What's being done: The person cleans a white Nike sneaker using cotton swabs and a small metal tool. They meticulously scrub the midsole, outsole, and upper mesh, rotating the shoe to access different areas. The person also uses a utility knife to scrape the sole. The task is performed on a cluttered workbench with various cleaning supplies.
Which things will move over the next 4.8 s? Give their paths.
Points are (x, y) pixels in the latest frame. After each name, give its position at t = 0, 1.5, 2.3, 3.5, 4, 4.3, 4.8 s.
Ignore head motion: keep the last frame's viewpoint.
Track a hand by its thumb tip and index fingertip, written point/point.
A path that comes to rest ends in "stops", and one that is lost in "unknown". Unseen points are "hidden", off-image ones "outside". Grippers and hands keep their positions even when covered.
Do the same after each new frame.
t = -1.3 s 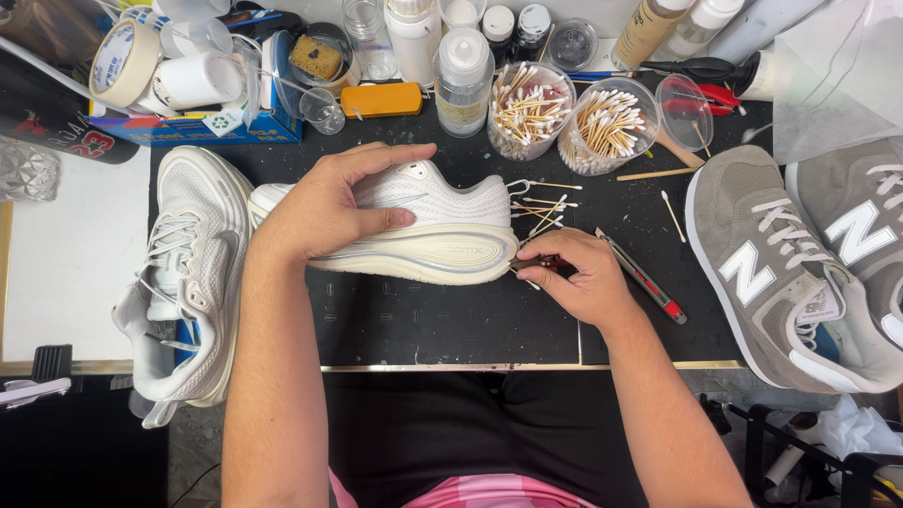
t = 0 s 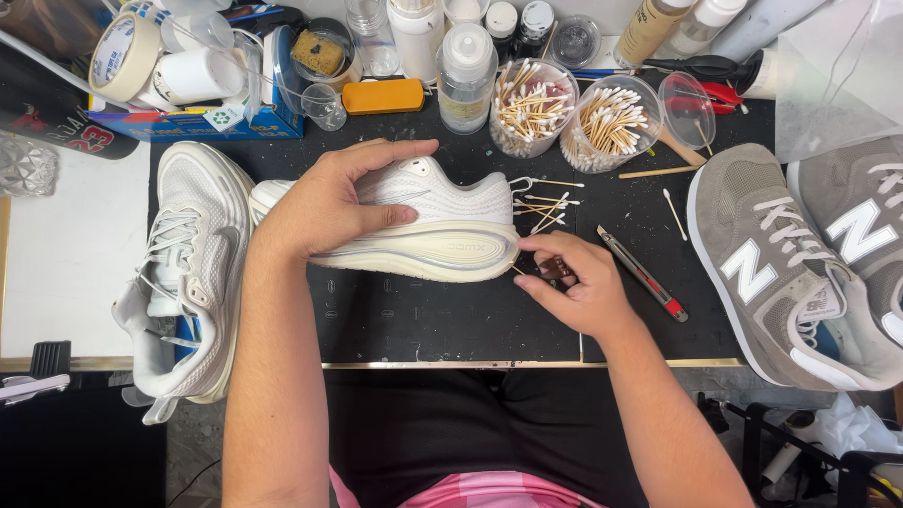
red metal thread snips: (550, 268) (546, 287) stops
right hand: (521, 280)/(523, 249) (517, 280)/(523, 270) stops

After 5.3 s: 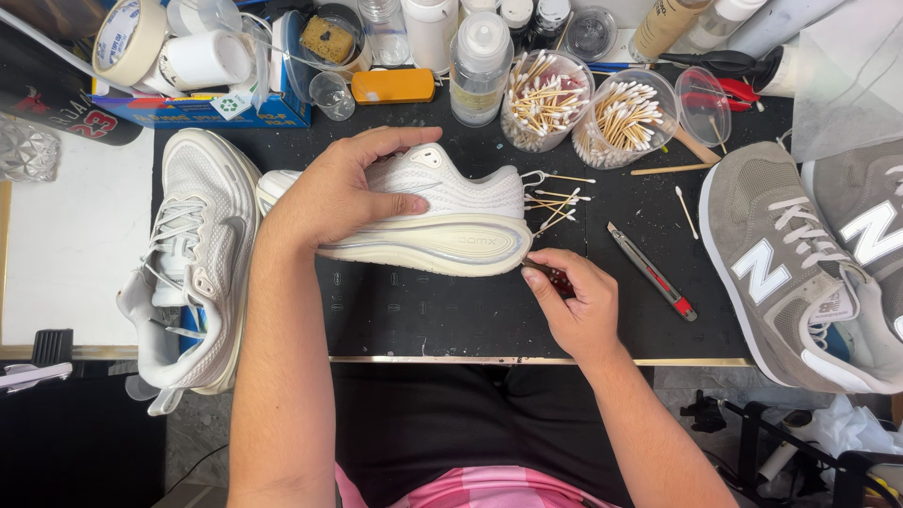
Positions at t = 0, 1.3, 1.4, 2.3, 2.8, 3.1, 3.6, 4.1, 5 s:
white Nike sneaker with pink toe mark: (412, 213) (403, 229) (399, 239) (425, 265) (394, 227) (390, 220) (393, 218) (447, 232) (460, 214)
red metal thread snips: (550, 275) (561, 271) (562, 264) (512, 295) (499, 307) (481, 328) (471, 327) (462, 315) (430, 293)
left hand: (428, 214)/(438, 133) (421, 232)/(425, 150) (416, 246)/(417, 176) (391, 327)/(371, 288) (361, 246)/(336, 239) (355, 235)/(330, 229) (359, 239)/(332, 229) (413, 214)/(396, 184) (437, 197)/(419, 153)
right hand: (526, 272)/(530, 257) (527, 271)/(533, 257) (535, 266)/(536, 237) (467, 296)/(475, 250) (461, 313)/(455, 291) (450, 332)/(433, 297) (441, 333)/(428, 293) (458, 328)/(455, 301) (430, 302)/(419, 281)

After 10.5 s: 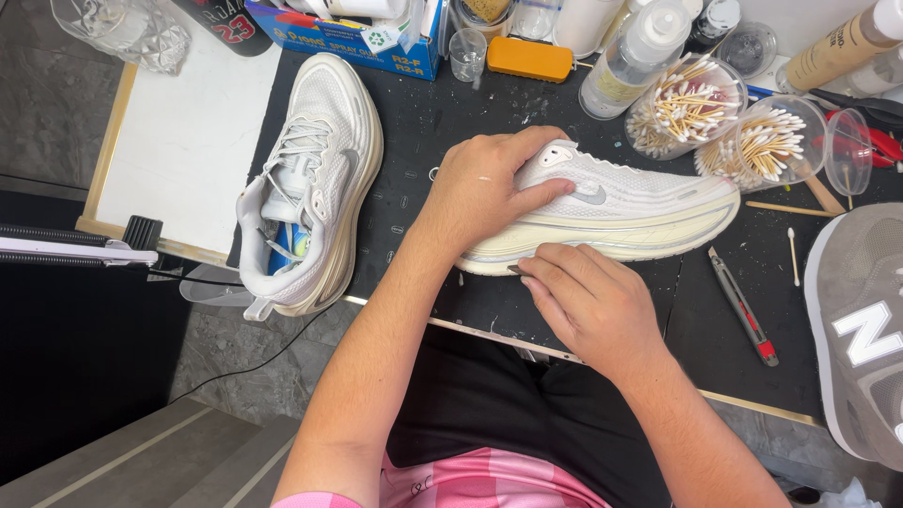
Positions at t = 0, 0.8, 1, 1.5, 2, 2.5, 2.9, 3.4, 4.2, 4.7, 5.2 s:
white Nike sneaker with pink toe mark: (590, 207) (590, 208) (589, 208) (591, 210) (591, 211) (590, 212) (592, 212) (594, 218) (582, 217) (585, 226) (570, 223)
red metal thread snips: (533, 275) (532, 277) (554, 286) (526, 302) (531, 303) (497, 288) (539, 296) (606, 314) (717, 295) (735, 298) (770, 244)
left hand: (573, 190)/(566, 139) (572, 190)/(565, 139) (570, 190)/(561, 139) (573, 191)/(565, 141) (574, 194)/(564, 141) (572, 191)/(564, 142) (573, 195)/(564, 142) (574, 193)/(568, 141) (570, 194)/(548, 150) (575, 212)/(550, 163) (536, 230)/(505, 201)
right hand: (530, 283)/(529, 266) (529, 284)/(528, 263) (534, 286)/(536, 257) (509, 284)/(513, 272) (516, 286)/(523, 274) (497, 308)/(516, 277) (535, 306)/(540, 293) (580, 308)/(601, 292) (684, 274)/(717, 228) (702, 281)/(736, 233) (761, 272)/(773, 227)

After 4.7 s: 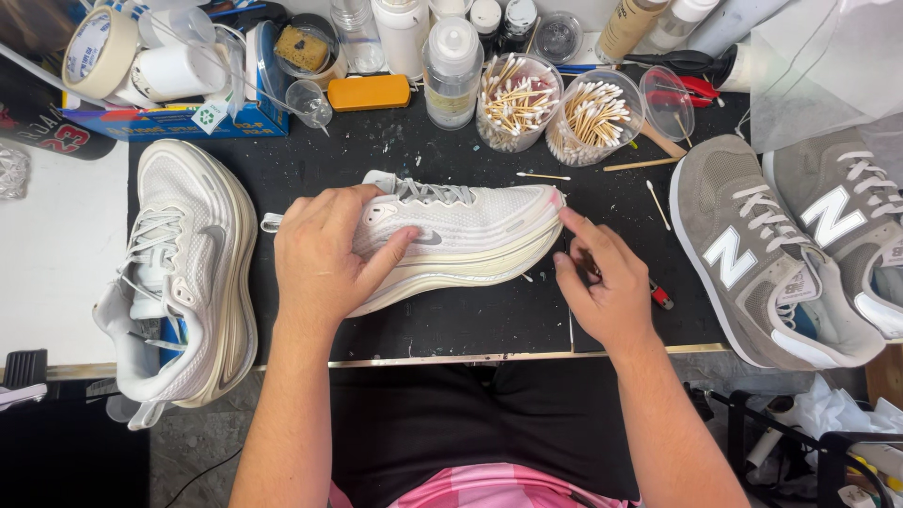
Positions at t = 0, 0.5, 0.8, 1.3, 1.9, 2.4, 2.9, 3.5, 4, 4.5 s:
white Nike sneaker with pink toe mark: (430, 241) (404, 247) (377, 246) (379, 303) (398, 305) (428, 298) (396, 212) (364, 270) (400, 282) (387, 288)
red metal thread snips: (586, 265) (616, 203) (619, 194) (634, 210) stops
left hand: (416, 232)/(379, 194) (375, 262)/(334, 245) (357, 276)/(316, 260) (321, 264)/(321, 245) (341, 292)/(352, 263) (366, 284)/(379, 281) (381, 282)/(392, 248) (276, 343)/(189, 280) (386, 344)/(337, 274) (323, 272)/(338, 245)
right hand: (562, 256)/(568, 208) (619, 230)/(612, 188) (609, 233)/(603, 194) (481, 293)/(483, 223) (502, 219)/(496, 198) (521, 212)/(519, 209) (465, 335)/(495, 213) (495, 293)/(467, 199) (482, 293)/(474, 186) (459, 301)/(475, 256)

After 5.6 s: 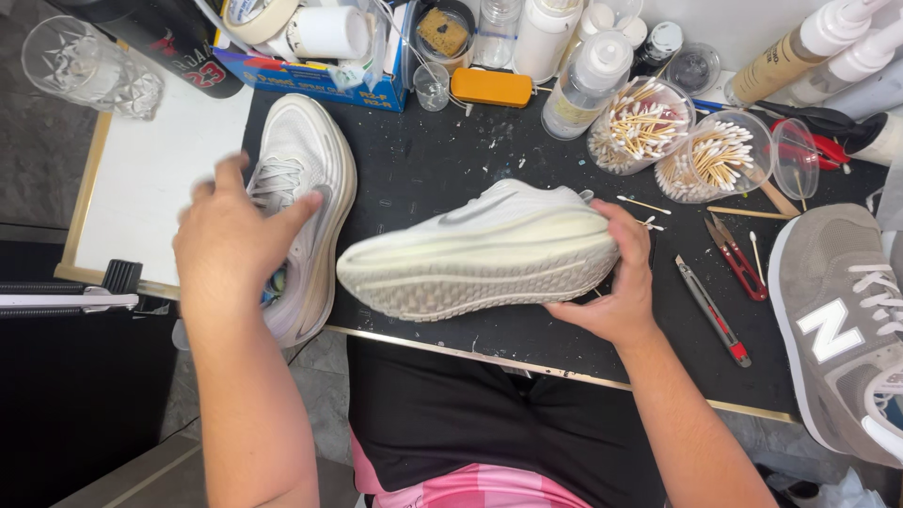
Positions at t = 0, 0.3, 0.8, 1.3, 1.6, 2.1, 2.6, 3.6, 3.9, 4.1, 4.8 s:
white Nike sneaker with pink toe mark: (480, 257) (478, 236) (484, 225) (499, 225) (488, 226) (470, 232) (472, 231) (471, 256) (478, 266) stops
white Nike sneaker with blue insole: (289, 219) (318, 232) (310, 244) stops
wooden cotton swab: hidden hidden hidden (604, 286) (590, 282) (674, 102) (652, 56) (628, 238) (630, 251) (631, 252) (613, 246)
left hand: (321, 196)/(242, 146) (323, 210)/(307, 178) (553, 251)/(542, 168) (549, 239)/(538, 166) (550, 242)/(537, 170) (541, 250)/(524, 181) (541, 248)/(523, 179) (541, 264)/(507, 211) (548, 274)/(509, 210) stops
right hand: (545, 295)/(607, 221) (542, 286)/(625, 185) (560, 282)/(650, 186) (641, 290)/(652, 277) (601, 294)/(606, 288) (671, 113)/(678, 98) (638, 61)/(642, 51) (625, 236)/(619, 233) (630, 243)/(622, 246) (624, 250)/(626, 250) (601, 246)/(612, 244)

